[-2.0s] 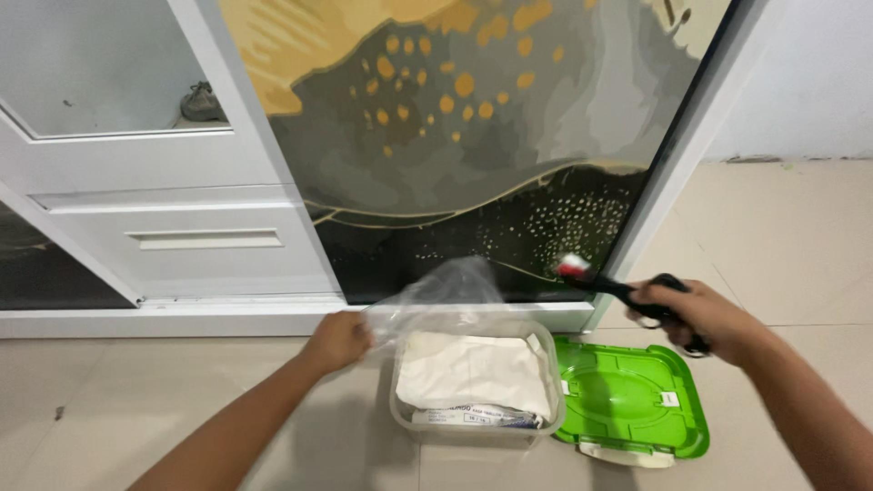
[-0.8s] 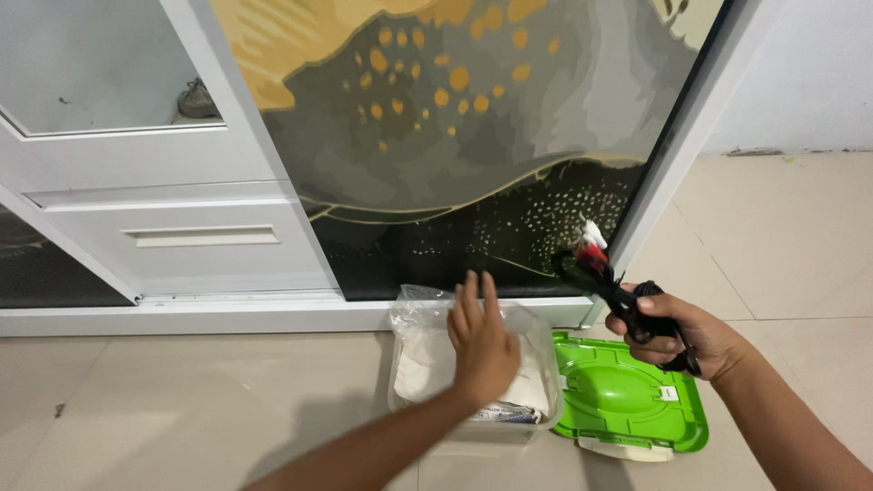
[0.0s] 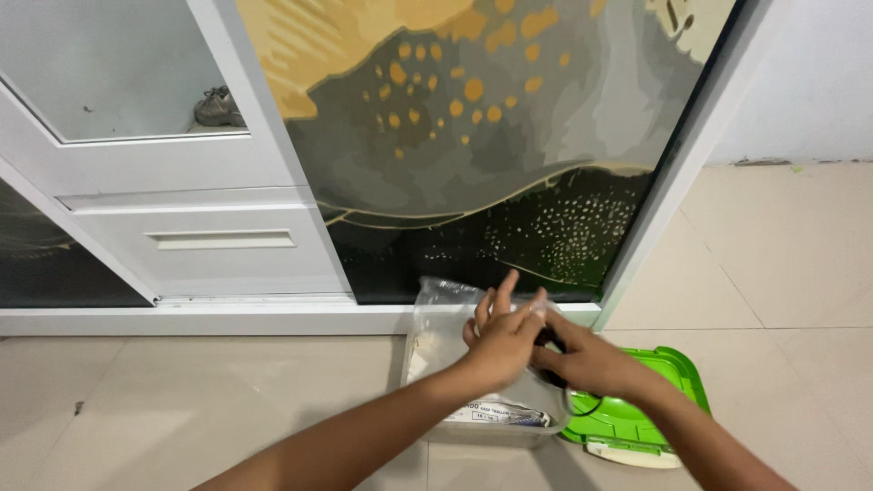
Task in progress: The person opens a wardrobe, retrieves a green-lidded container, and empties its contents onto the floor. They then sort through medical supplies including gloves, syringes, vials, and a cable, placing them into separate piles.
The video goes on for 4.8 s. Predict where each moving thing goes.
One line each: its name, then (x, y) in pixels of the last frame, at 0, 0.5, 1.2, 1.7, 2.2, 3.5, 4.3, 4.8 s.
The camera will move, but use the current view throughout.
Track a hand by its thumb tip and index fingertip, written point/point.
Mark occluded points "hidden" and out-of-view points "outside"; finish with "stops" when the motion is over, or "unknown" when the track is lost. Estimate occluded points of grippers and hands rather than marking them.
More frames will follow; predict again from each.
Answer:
clear zip bag: (457, 321) (498, 335) (504, 290) (520, 315) (495, 342) (524, 311) (544, 262) (521, 285)
black cable with red and white plugs: (552, 357) (530, 348) (490, 331) (525, 343) (495, 368) (517, 344) (508, 344) (521, 351)
left hand: (540, 319)/(544, 299) (578, 378)/(603, 350) (465, 230)/(494, 229) (528, 298)/(516, 245) (539, 298)/(533, 297) (461, 272)/(453, 272) (476, 195)/(488, 204) (508, 319)/(509, 282)
right hand: (535, 352)/(530, 330) (513, 347)/(506, 345) (553, 293)/(561, 284) (561, 292)/(555, 279) (554, 293)/(555, 294) (598, 254)/(600, 257) (537, 336)/(533, 313) (537, 327)/(527, 318)

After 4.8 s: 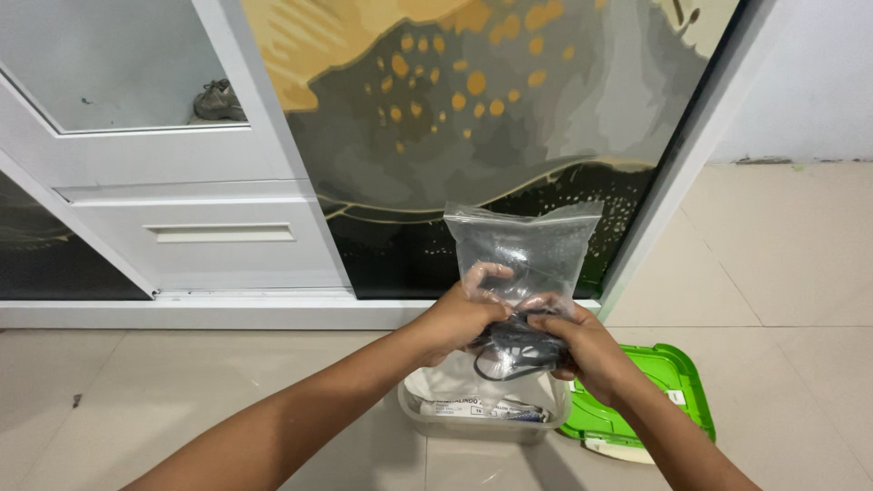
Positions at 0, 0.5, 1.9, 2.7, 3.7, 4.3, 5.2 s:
clear zip bag: (521, 280) (527, 302) outside stops
black cable with red and white plugs: (521, 345) (521, 357) outside stops
white surgical glove packet: (467, 379) (467, 379) (478, 361) (489, 344) outside outside outside
left hand: (509, 313)/(510, 276) (507, 319)/(512, 301) (470, 384)/(465, 392) (451, 330)/(455, 311) outside outside (440, 474)/(447, 450)
right hand: (538, 322)/(527, 313) (541, 332)/(526, 327) (516, 405)/(518, 392) (536, 347)/(533, 340) outside/(519, 490) (524, 456)/(532, 450) (510, 395)/(517, 398)

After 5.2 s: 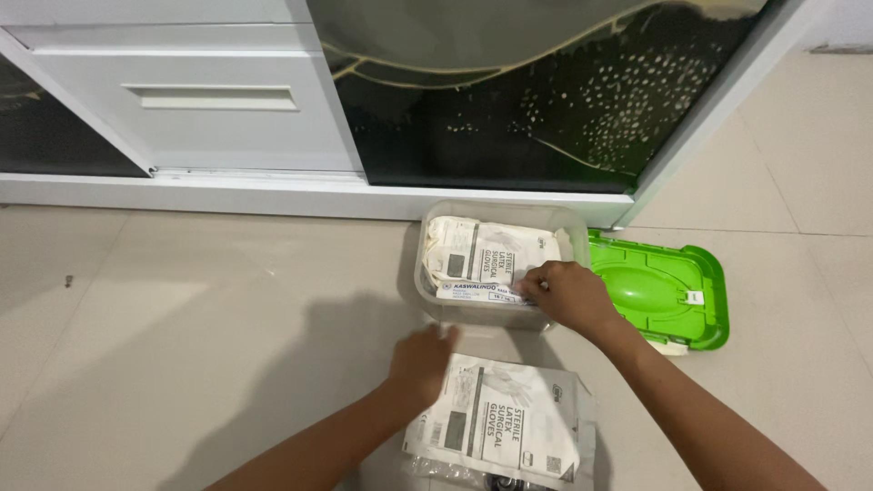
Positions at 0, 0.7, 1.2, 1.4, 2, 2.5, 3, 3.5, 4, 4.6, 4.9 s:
white surgical glove packet: (494, 256) (498, 256) (495, 255) (494, 255) (494, 258) (519, 219) (505, 418) (498, 434) (505, 425) stops
white surgical glove packet: hidden hidden hidden hidden hidden (499, 263) (499, 263) (499, 263) (499, 255) (504, 232) (514, 229)
left hand: (443, 355)/(450, 335) (493, 284)/(468, 252) (496, 280)/(463, 251) (490, 278)/(464, 243) (446, 246)/(453, 218) (485, 199)/(462, 156) (446, 378)/(459, 348) (468, 394)/(454, 356) (428, 263)/(431, 258) (486, 202)/(485, 198) (464, 181)/(450, 179)
right hand: (521, 285)/(527, 288) (529, 290)/(526, 262) (524, 289)/(524, 245) (523, 291)/(533, 232) (513, 291)/(533, 231) (568, 280)/(548, 214) (492, 454)/(493, 400) (510, 411)/(513, 373) (517, 281)/(518, 286) (515, 281)/(530, 255) (590, 249)/(583, 248)

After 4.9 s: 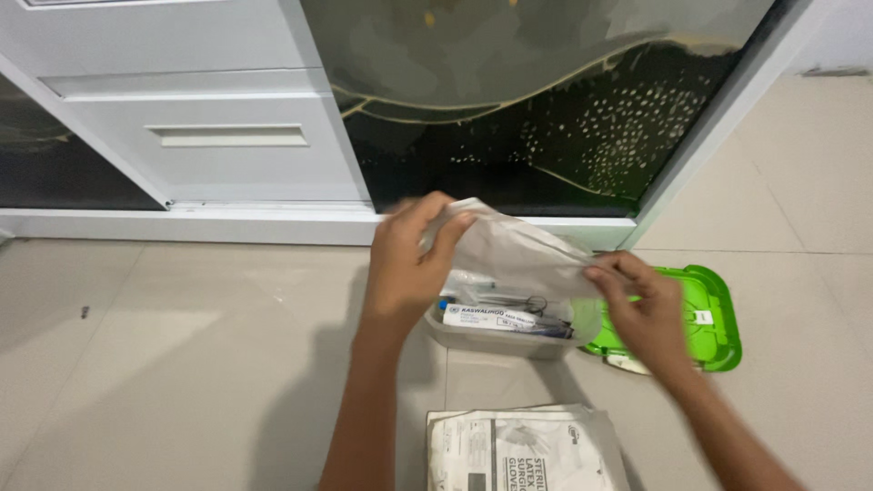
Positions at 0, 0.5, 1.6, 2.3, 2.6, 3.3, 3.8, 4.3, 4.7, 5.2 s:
white surgical glove packet: (516, 255) (510, 449) (511, 423) stops
wrapped syringe: (484, 284) (484, 284) (494, 275) (469, 247) (389, 295) (400, 323) (401, 322) (401, 322) (401, 322) hidden
strip of three white and purple syringe packets: hidden hidden hidden hidden (494, 270) (489, 262) (500, 263) (491, 269) (394, 259) (402, 311)
left hand: (466, 211)/(453, 209) (449, 425)/(443, 405) (469, 295)/(464, 284) (478, 259)/(480, 255) (390, 290)/(387, 287) (400, 296)/(385, 281) (521, 260)/(488, 231) (493, 273)/(493, 259) (395, 268)/(396, 257) (415, 312)/(382, 289)
right hand: (591, 272)/(585, 270) (552, 416)/(557, 406) (526, 293)/(534, 271) (503, 308)/(498, 308) (533, 284)/(538, 266) (527, 280)/(528, 268) (534, 286)/(513, 280) (519, 293)/(506, 280) (529, 284)/(514, 272) (518, 282)/(515, 269)

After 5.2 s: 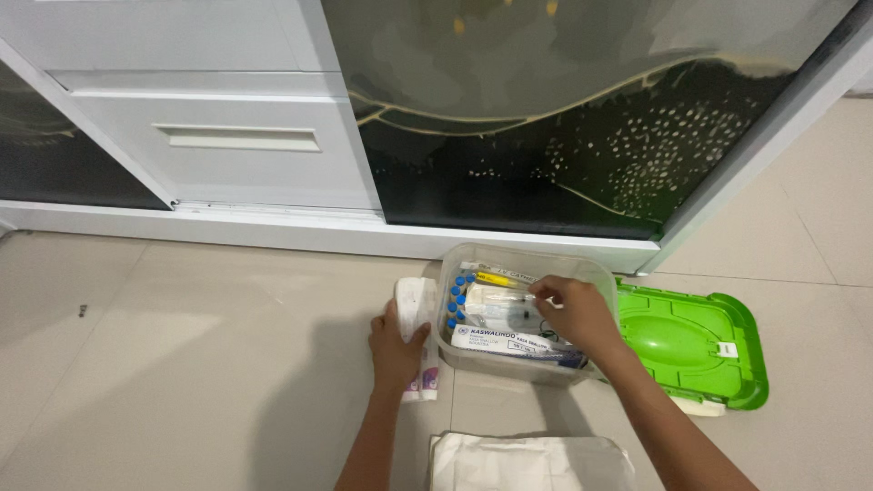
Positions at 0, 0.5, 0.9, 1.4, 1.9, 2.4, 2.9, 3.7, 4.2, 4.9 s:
strip of three white and purple syringe packets: (417, 338) (424, 362) stops
small white and blue needle packet: (502, 303) (503, 288) (435, 263) (417, 316) stops
wrapped syringe: hidden hidden (545, 305) (507, 301) (499, 274) (409, 352) stops
small clear plastic bottle: hidden hidden hidden hidden hidden hidden (470, 290) (376, 274) (383, 268) (383, 268)
clear packet with yellow catheter: (505, 280) (505, 280) (505, 280) (505, 280) (505, 280) (505, 280) (504, 283) (504, 287) (502, 289) (493, 255)
left hand: (426, 327)/(392, 301) (412, 322)/(380, 303) (453, 291)/(467, 284) (420, 353)/(396, 320) (447, 307)/(426, 285) (402, 321)/(380, 325) (434, 320)/(399, 283) (387, 283)/(375, 274) (382, 297)/(372, 282) (430, 346)/(378, 304)
right hand: (536, 303)/(533, 289) (526, 305)/(531, 291) (469, 315)/(458, 303) (523, 328)/(528, 295) (513, 293)/(508, 275) (456, 319)/(459, 303) (484, 281)/(484, 272) (539, 298)/(537, 282) (529, 287)/(534, 285) (518, 272)/(524, 267)

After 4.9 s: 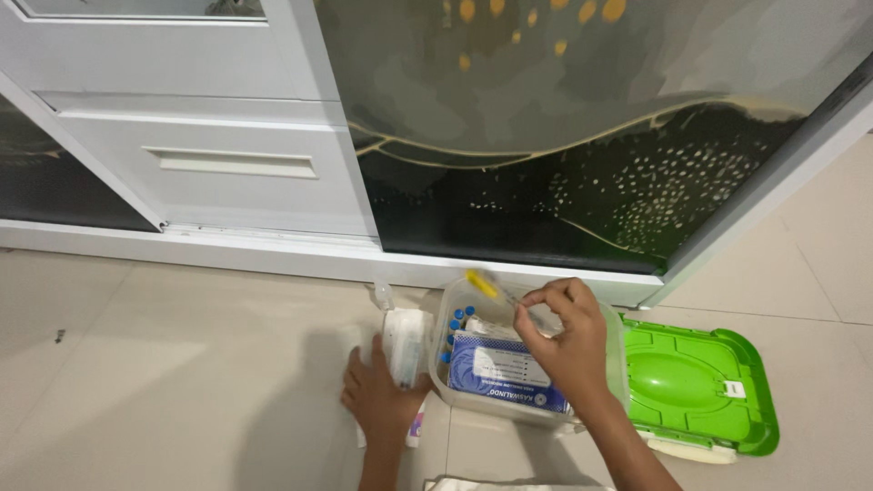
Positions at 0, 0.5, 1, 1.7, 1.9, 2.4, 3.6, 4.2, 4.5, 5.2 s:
clear packet with yellow catheter: (496, 291) (411, 363) (407, 362) hidden hidden hidden hidden hidden hidden hidden
blue and white gauze box: (507, 372) (507, 372) (498, 373) (461, 333) (389, 363) (390, 391) (395, 398) stops
wrapped syringe with blue label: hidden hidden hidden hidden (506, 377) (504, 378) (389, 363) (386, 382) (433, 361) (378, 392)
wrapped syringe: hidden (509, 340) (509, 340) (509, 340) (509, 340) (509, 340) (509, 340) (511, 335) (515, 337) (390, 382)
left hand: (427, 378)/(374, 333) (372, 357)/(385, 355) (426, 389)/(389, 349) (434, 325)/(413, 302) (369, 339)/(371, 325) (381, 370)/(351, 352) (382, 350)/(388, 339) (380, 364)/(386, 352) (424, 343)/(433, 330) (398, 356)/(374, 326)
right hand: (522, 310)/(528, 305) (424, 380)/(427, 360) (516, 364)/(513, 326) (516, 334)/(511, 337) (540, 335)/(534, 336) (530, 397)/(523, 366) (551, 349)/(549, 333) (532, 346)/(536, 337) (520, 345)/(521, 343) (525, 332)/(523, 321)

